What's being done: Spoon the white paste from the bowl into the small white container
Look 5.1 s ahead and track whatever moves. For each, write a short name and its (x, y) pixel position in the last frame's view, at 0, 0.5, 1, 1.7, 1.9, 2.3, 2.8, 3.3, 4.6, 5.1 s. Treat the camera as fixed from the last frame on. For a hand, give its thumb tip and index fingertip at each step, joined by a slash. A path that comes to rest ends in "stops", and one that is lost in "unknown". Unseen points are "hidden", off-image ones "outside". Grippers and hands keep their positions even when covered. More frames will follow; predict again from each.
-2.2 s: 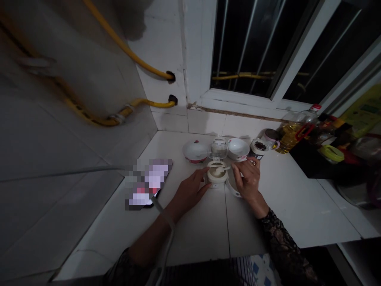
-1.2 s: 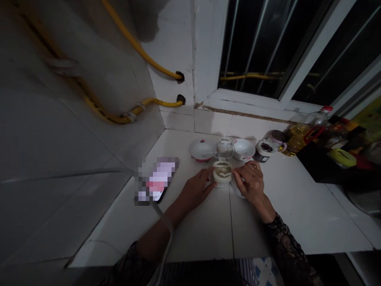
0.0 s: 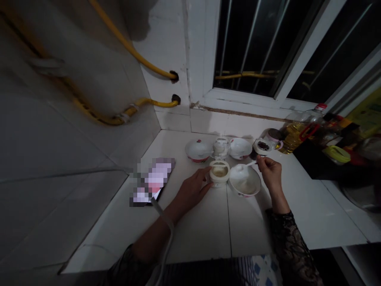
small white plastic spoon: (247, 165) (245, 178) (244, 176) (242, 178) (245, 175) (249, 169) (233, 168) (242, 176) (247, 169) (231, 169)
right hand: (257, 156)/(258, 168) (247, 167)/(252, 178) (250, 164)/(252, 175) (247, 165)/(249, 176) (251, 164)/(251, 173) (256, 159)/(256, 169) (243, 164)/(241, 170) (246, 165)/(248, 175) (256, 159)/(256, 169) (241, 165)/(239, 171)

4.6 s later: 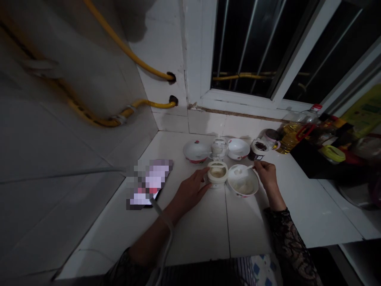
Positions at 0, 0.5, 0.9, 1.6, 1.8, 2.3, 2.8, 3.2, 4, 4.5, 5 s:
small white plastic spoon: (245, 169) (229, 169) (248, 169) (245, 173) (243, 175) (241, 177) (247, 170) (223, 170) (238, 176) (239, 178) (247, 172)
right hand: (254, 160)/(253, 169) (239, 165)/(237, 172) (252, 162)/(253, 171) (251, 164)/(252, 173) (250, 164)/(251, 174) (246, 165)/(248, 176) (254, 160)/(254, 171) (232, 167)/(231, 173) (241, 168)/(239, 173) (243, 166)/(247, 178) (253, 162)/(254, 173)

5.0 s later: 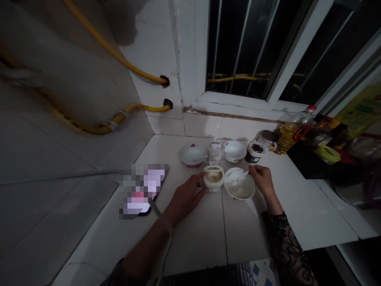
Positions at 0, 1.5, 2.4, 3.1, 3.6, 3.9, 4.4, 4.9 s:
small white plastic spoon: (243, 175) (240, 183) (243, 179) (219, 175) (241, 173) (236, 185) (240, 182) (244, 175)
right hand: (249, 165)/(250, 176) (246, 171)/(248, 181) (251, 168)/(252, 179) (228, 174)/(227, 179) (246, 166)/(245, 173) (239, 172)/(244, 183) (247, 169)/(250, 181) (251, 166)/(252, 177)

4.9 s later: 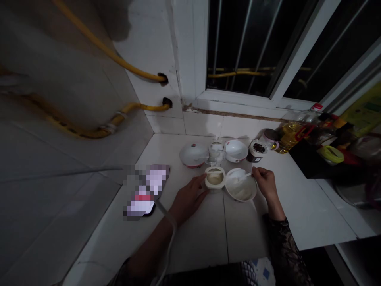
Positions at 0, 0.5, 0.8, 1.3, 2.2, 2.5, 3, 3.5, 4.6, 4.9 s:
small white plastic spoon: (245, 176) (227, 178) (237, 174) (237, 183) (244, 177) (239, 170) (242, 173) (239, 186) (245, 171) (221, 178)
right hand: (252, 167)/(253, 178) (237, 174)/(235, 181) (248, 170)/(246, 178) (241, 174)/(246, 184) (252, 168)/(253, 179) (251, 165)/(248, 176) (251, 168)/(250, 176) (243, 175)/(247, 186) (255, 164)/(252, 176) (232, 177)/(231, 182)

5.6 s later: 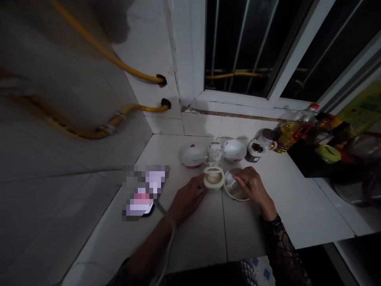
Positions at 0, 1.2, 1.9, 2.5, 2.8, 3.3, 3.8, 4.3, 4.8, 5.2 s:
small white plastic spoon: (233, 184) (239, 184) (244, 173) (237, 170) (249, 178) (238, 185) (240, 183) (245, 177) (220, 178) (243, 174)
right hand: (235, 176)/(236, 182) (243, 173)/(248, 185) (252, 165)/(251, 176) (249, 167)/(247, 176) (254, 169)/(256, 179) (243, 175)/(249, 186) (245, 172)/(252, 184) (252, 167)/(254, 179) (230, 175)/(229, 181) (252, 167)/(252, 177)

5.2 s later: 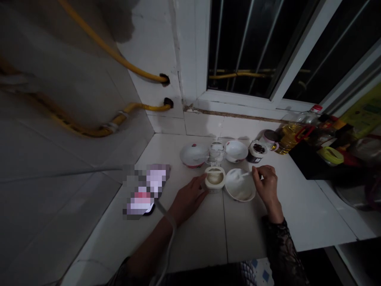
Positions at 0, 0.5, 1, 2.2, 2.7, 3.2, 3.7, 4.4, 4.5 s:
small white plastic spoon: (245, 175) (241, 187) (245, 181) (222, 178) (222, 176) (220, 177) (223, 178) (245, 191) (243, 192)
right hand: (254, 168)/(254, 178) (245, 177)/(250, 187) (252, 171)/(255, 183) (232, 170)/(231, 179) (230, 169)/(231, 179) (229, 172)/(230, 181) (232, 173)/(233, 183) (248, 182)/(253, 193) (246, 182)/(251, 192)

